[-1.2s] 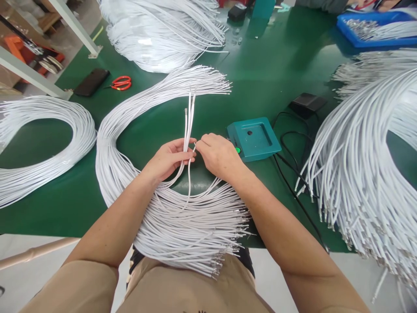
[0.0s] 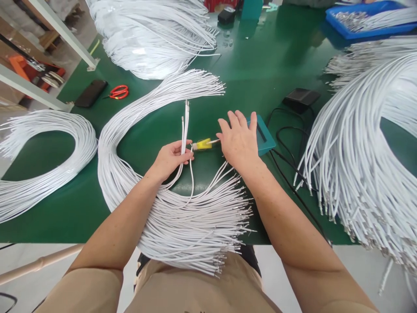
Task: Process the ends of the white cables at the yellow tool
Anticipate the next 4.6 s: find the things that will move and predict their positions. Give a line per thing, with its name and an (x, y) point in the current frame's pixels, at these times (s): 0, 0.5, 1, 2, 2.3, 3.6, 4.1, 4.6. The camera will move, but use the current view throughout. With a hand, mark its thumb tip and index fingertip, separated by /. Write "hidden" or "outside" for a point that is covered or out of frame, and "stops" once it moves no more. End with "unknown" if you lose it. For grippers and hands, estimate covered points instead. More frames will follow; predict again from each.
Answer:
left hand: (194, 154)/(192, 143) (188, 150)/(184, 135) (196, 159)/(197, 151) (192, 151)/(182, 148) (193, 153)/(181, 149) (195, 151)/(182, 150) (195, 152)/(183, 151) (194, 153)/(193, 139)
right hand: (221, 132)/(220, 122) (182, 191)/(183, 193) (196, 137)/(199, 147) (186, 145)/(188, 150) (197, 132)/(194, 134) (195, 141)/(193, 142) (194, 137)/(195, 149) (194, 145)/(193, 151)

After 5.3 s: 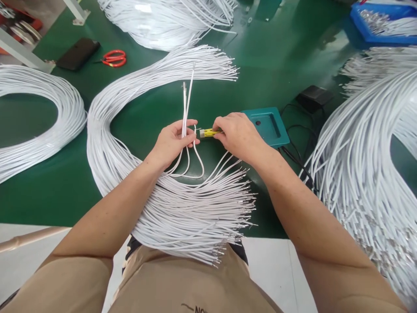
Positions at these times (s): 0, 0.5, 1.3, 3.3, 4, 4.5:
small bunch of white cables: (185, 137) (188, 139) (178, 137) (183, 147) (194, 134) (195, 140)
left hand: (199, 136)/(197, 123) (199, 139)/(199, 127) (195, 136)/(191, 123) (203, 141)/(190, 136) (212, 133)/(196, 130) (211, 139)/(199, 137)
right hand: (214, 132)/(216, 132) (214, 129)/(215, 132) (186, 174)/(187, 177) (193, 160)/(203, 153) (207, 123)/(206, 130) (210, 124)/(208, 131)

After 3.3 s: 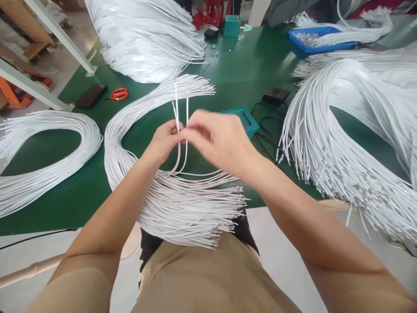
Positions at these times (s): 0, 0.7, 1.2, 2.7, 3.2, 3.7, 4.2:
small bunch of white cables: (179, 134) (186, 131) (188, 135) (186, 135) (184, 136) (179, 140) (183, 141)
left hand: (193, 132)/(183, 131) (199, 127)/(188, 129) (200, 132)/(191, 133) (198, 132)/(196, 121) (196, 133)/(196, 125) (194, 137)/(192, 129) (195, 139)/(193, 131)
right hand: (185, 132)/(192, 132) (194, 121)/(195, 127) (196, 122)/(196, 127) (198, 125)/(195, 129) (197, 128)/(196, 135) (210, 128)/(207, 131) (208, 128)/(205, 132)

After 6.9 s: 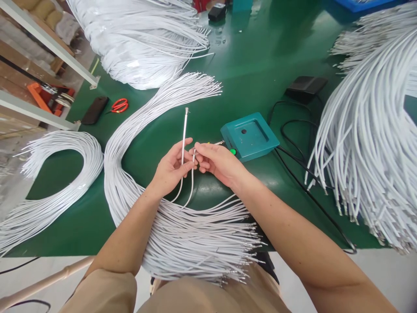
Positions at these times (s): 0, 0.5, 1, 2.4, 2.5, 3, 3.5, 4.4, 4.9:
small bunch of white cables: (183, 163) (183, 162) (182, 163) (175, 163) (174, 162) (184, 162) (195, 167) (196, 171) (192, 169)
left hand: (195, 162)/(192, 139) (196, 163)/(194, 140) (193, 163)/(194, 146) (192, 161)/(189, 146) (190, 161)/(187, 144) (187, 154)/(194, 161) (197, 166)/(198, 149) (201, 162)/(201, 162) (194, 158)/(195, 159)
right hand: (194, 143)/(200, 158) (193, 148)/(193, 153) (196, 151)/(195, 157) (215, 136)/(214, 126) (196, 155)/(195, 152) (189, 155)/(191, 161) (192, 148)/(194, 148) (192, 140)/(196, 154) (193, 140)/(190, 150)

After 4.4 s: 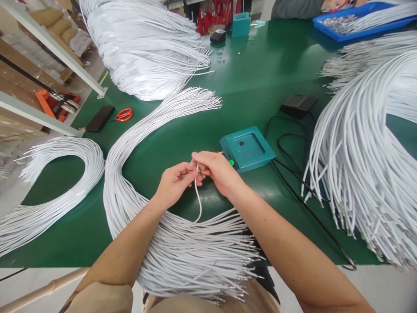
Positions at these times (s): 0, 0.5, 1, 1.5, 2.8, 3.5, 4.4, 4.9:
small bunch of white cables: (195, 181) (191, 178) (190, 177) (189, 178) (187, 177) (192, 178) (191, 183) (201, 212)
teal tester box with yellow clip: (248, 149) (248, 149) (248, 149) (248, 149) (248, 149) (248, 149) (241, 163) (295, 147)
left hand: (200, 172)/(200, 172) (194, 168)/(194, 169) (193, 167)/(192, 168) (193, 167)/(190, 169) (190, 169)/(190, 155) (194, 171)/(193, 158) (193, 179)/(194, 162) unknown
right hand: (192, 151)/(196, 164) (193, 151)/(190, 160) (196, 156)/(193, 163) (200, 143)/(192, 161) (208, 158)/(203, 157) (208, 157)/(204, 158) (239, 172)/(223, 138) (273, 128)/(287, 128)

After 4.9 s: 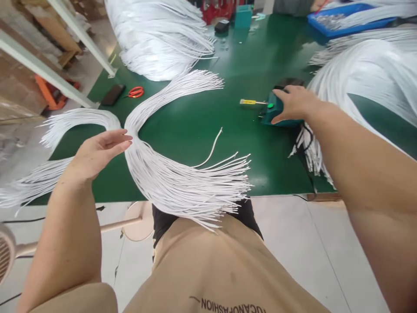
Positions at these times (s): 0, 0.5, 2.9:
large bundle of white cables: (138, 152) (133, 154) (250, 168)
right hand: (268, 97)/(280, 101) (185, 176)/(183, 161) unknown

